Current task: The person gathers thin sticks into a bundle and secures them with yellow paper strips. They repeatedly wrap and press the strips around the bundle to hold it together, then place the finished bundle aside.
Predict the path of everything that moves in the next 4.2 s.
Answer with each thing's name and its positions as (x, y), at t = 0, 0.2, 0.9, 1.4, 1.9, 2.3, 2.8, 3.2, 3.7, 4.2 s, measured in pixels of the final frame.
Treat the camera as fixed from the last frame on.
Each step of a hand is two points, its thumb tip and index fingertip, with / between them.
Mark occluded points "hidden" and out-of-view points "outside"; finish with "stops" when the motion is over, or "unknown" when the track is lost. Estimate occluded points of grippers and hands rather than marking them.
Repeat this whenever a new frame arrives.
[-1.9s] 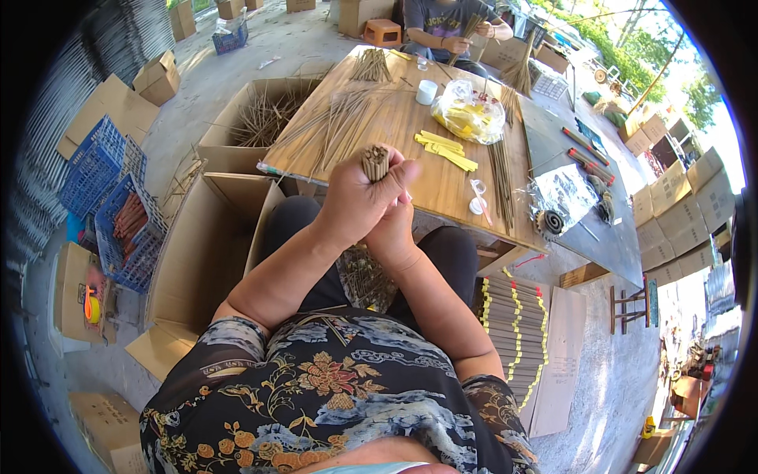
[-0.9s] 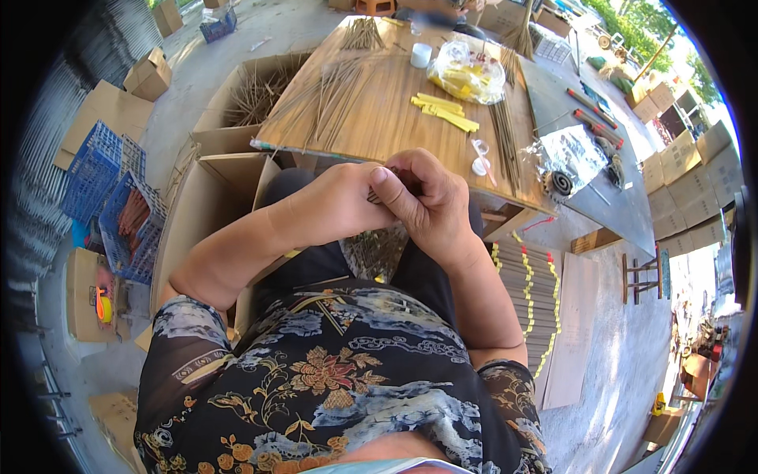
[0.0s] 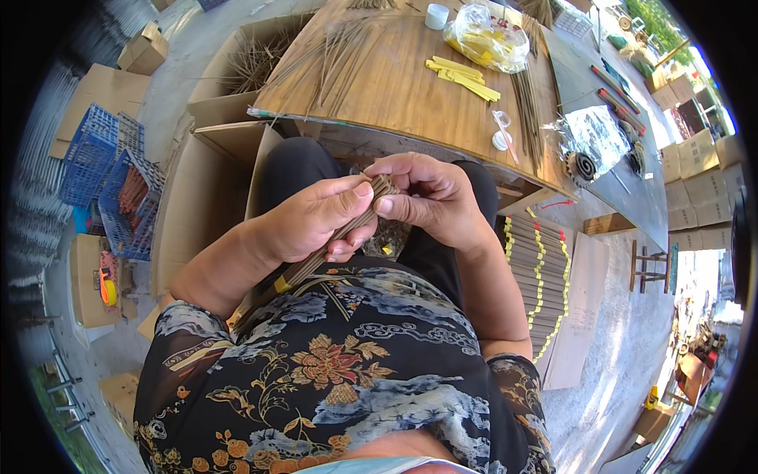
bundle of thin brown sticks: (322, 246) (332, 247) (299, 185) (296, 180) (284, 185) (282, 184) (281, 183) (288, 203) (288, 215) (289, 217)
yellow paper strip: hidden hidden hidden hidden (441, 93) (441, 94) (426, 90) (364, 163) (367, 173) (372, 177)
left hand: (367, 183)/(379, 211) (377, 184)/(384, 218) (329, 125)/(336, 154) (334, 129)/(337, 151) (325, 131)/(330, 157) unknown
right hand: (377, 205)/(371, 175) (383, 211)/(376, 186) (467, 89)/(466, 80) (452, 93)/(454, 91) (448, 99)/(452, 98) (449, 97)/(453, 98) (421, 61)/(419, 70) (355, 137)/(354, 147) (349, 148)/(357, 158) (350, 153)/(366, 165)

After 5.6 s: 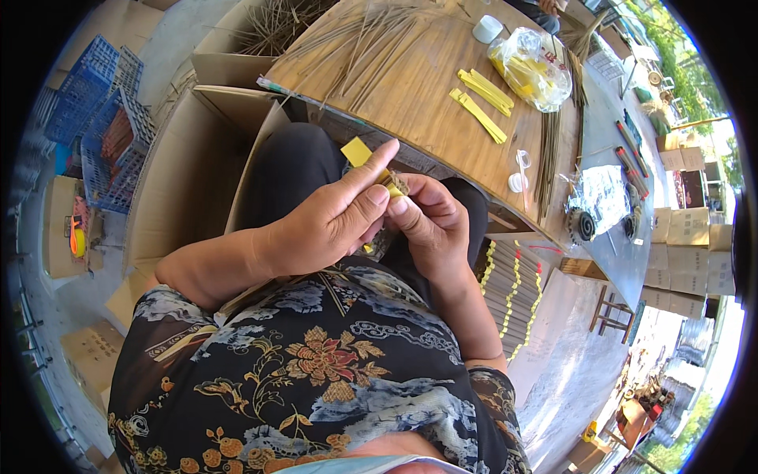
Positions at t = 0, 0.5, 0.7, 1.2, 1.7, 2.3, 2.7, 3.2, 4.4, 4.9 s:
bundle of thin brown sticks: (355, 225) (357, 246) (357, 258) (349, 259) (353, 256) (336, 236) (338, 244) (339, 246) (343, 260) (375, 245)
yellow paper strip: (365, 161) (388, 192) (394, 204) (393, 239) (402, 258) (395, 213) (388, 202) (383, 213) (404, 240) (418, 220)
left hand: (381, 194)/(395, 151) (394, 208)/(396, 167) (399, 223)/(405, 177) (390, 224)/(423, 191) (403, 217)/(434, 207) (390, 195)/(391, 164) (382, 194)/(387, 200) (376, 200)/(389, 214) (404, 218)/(399, 259) (423, 215)/(416, 237)
right hand: (400, 204)/(384, 189) (403, 230)/(394, 209) (409, 238)/(401, 221) (409, 245)/(396, 231) (417, 256)/(403, 247) (440, 227)/(437, 195) (388, 218)/(396, 219) (386, 230)/(404, 224) (398, 265)/(421, 225) (415, 243)/(436, 211)

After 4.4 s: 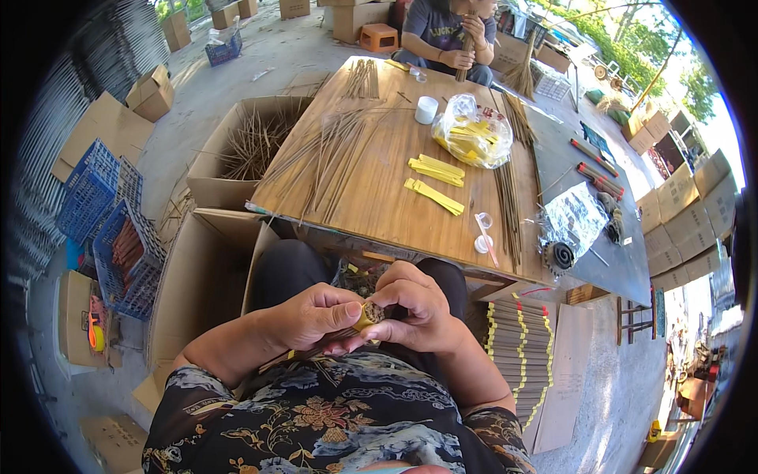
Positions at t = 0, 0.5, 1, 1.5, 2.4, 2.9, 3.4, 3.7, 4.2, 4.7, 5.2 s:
bundle of thin brown sticks: (322, 340) (344, 326) (376, 261) (419, 251) (420, 253) (412, 257) (387, 275) (380, 278) (376, 277) (379, 277) (383, 275)
yellow paper strip: (365, 319) (375, 302) (396, 210) (440, 207) (442, 215) (425, 202) (404, 210) (391, 212) (389, 212) (394, 213) (398, 208)
flat glue spreader stick: (487, 241) (487, 241) (486, 234) (506, 232) (499, 246) (511, 243) (433, 229) (417, 224) (410, 224) (413, 226) (411, 240)
left hand: (357, 302)/(366, 334) (372, 297)/(379, 315) (385, 196)/(399, 207) (434, 195)/(438, 206) (434, 204)/(441, 213) (412, 190)/(431, 205) (384, 193)/(419, 212) (380, 198)/(415, 212) (376, 200)/(411, 210) (380, 203)/(414, 216) (380, 194)/(412, 210)
right hand: (366, 339)/(377, 305) (377, 320)/(389, 292) (495, 241)/(505, 245) (515, 255)/(514, 252) (510, 256)/(511, 253) (528, 265)/(523, 264) (467, 245)/(458, 243) (457, 242)/(447, 241) (453, 242)/(445, 239) (458, 241)/(448, 240) (455, 250)/(447, 248)

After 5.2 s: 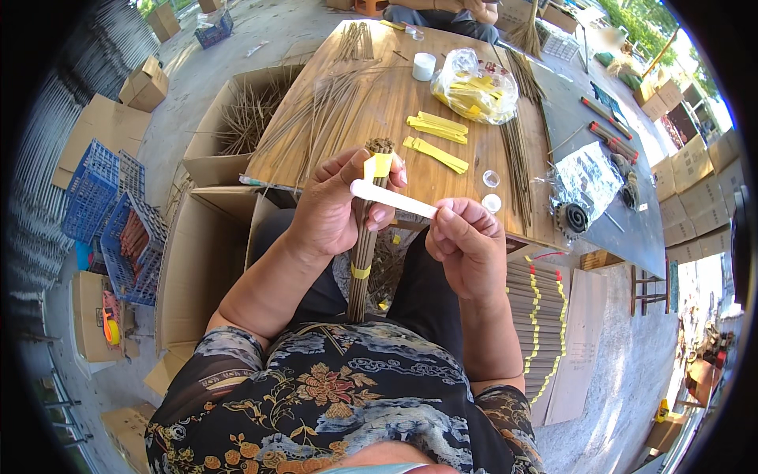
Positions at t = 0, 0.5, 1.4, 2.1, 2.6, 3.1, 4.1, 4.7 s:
bundle of thin brown sticks: (365, 242) (374, 239) (400, 234) (383, 275) (374, 268) (371, 267) (351, 234) (365, 204)
yellow paper strip: (378, 166) (387, 163) (437, 188) (416, 223) (401, 210) (398, 213) (323, 169) (353, 144)
flat glue spreader stick: (394, 200) (407, 204) (493, 197) (494, 204) stops
left hand: (354, 152)/(395, 167) (360, 149)/(400, 166) (431, 180)/(439, 182) (396, 210)/(436, 225) (380, 191)/(427, 209) (374, 192)/(418, 205) (352, 164)/(356, 169) (389, 134)/(380, 142)
right hand: (450, 210)/(440, 208) (467, 213)/(455, 212) (488, 214)/(505, 196) (407, 239)/(407, 195) (410, 222)/(400, 185) (412, 211)/(396, 181) (328, 248)/(332, 235) (348, 204)/(361, 198)

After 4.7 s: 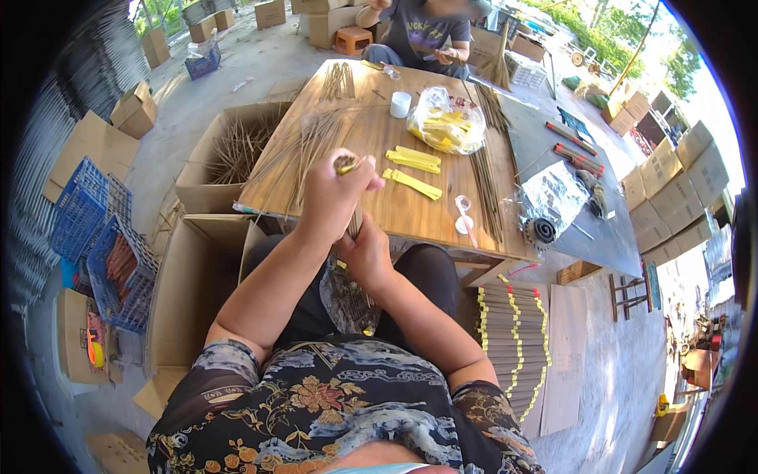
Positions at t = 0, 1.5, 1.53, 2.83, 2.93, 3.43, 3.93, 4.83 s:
bundle of thin brown sticks: (354, 222) (305, 249) (308, 248) (340, 235) (334, 231) (328, 247) (311, 209) (292, 315)
yellow paper strip: (346, 168) (359, 357) (362, 350) (369, 328) (365, 326) (361, 334) (322, 348) (249, 372)
left hand: (376, 159)/(368, 166) (267, 143)/(277, 164) (273, 140)/(281, 157) (227, 157)/(272, 135) (301, 197)/(306, 165) (330, 197)/(342, 208) (356, 216)/(343, 211) (362, 274)/(362, 269)
right hand: (337, 224)/(348, 220) (291, 258)/(305, 262) (293, 253)/(307, 256) (313, 235)/(321, 230) (314, 232)/(319, 222) (310, 258)/(313, 236) (319, 267)/(321, 213) (348, 262)/(350, 239)

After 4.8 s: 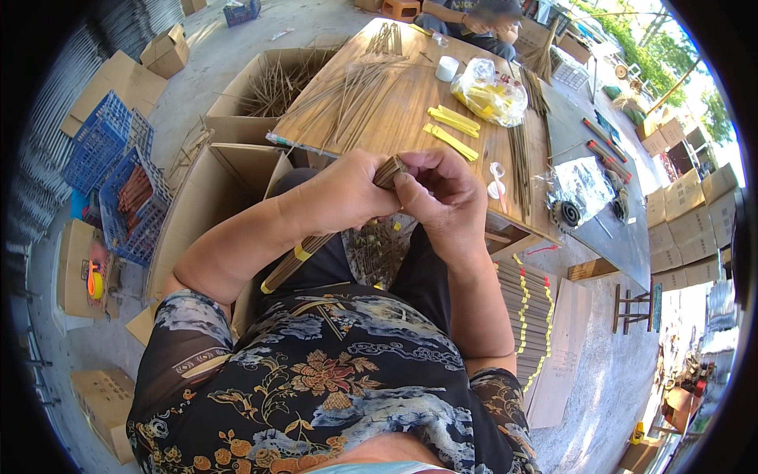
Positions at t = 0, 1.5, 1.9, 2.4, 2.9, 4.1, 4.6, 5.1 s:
bundle of thin brown sticks: (326, 231) (323, 261) (336, 245) (317, 200) (314, 196) (311, 219) (311, 230) (310, 228)
yellow paper strip: (265, 288) (235, 327) hidden hidden hidden hidden hidden hidden
yellow paper strip: hidden hidden hidden (450, 142) (445, 140) (359, 179) stops
left hand: (407, 198)/(407, 195) (373, 200)/(381, 234) (377, 192)/(381, 229) (351, 157)/(353, 182) (352, 157)/(354, 180) (354, 171)/(361, 191) (351, 181)/(365, 195) (349, 180)/(363, 202)
right hand: (398, 182)/(402, 161) (386, 202)/(375, 205) (386, 196)/(376, 197) (449, 146)/(453, 141) (452, 144)/(454, 147) (368, 177)/(371, 184) (360, 188)/(368, 199) (359, 186)/(364, 198)

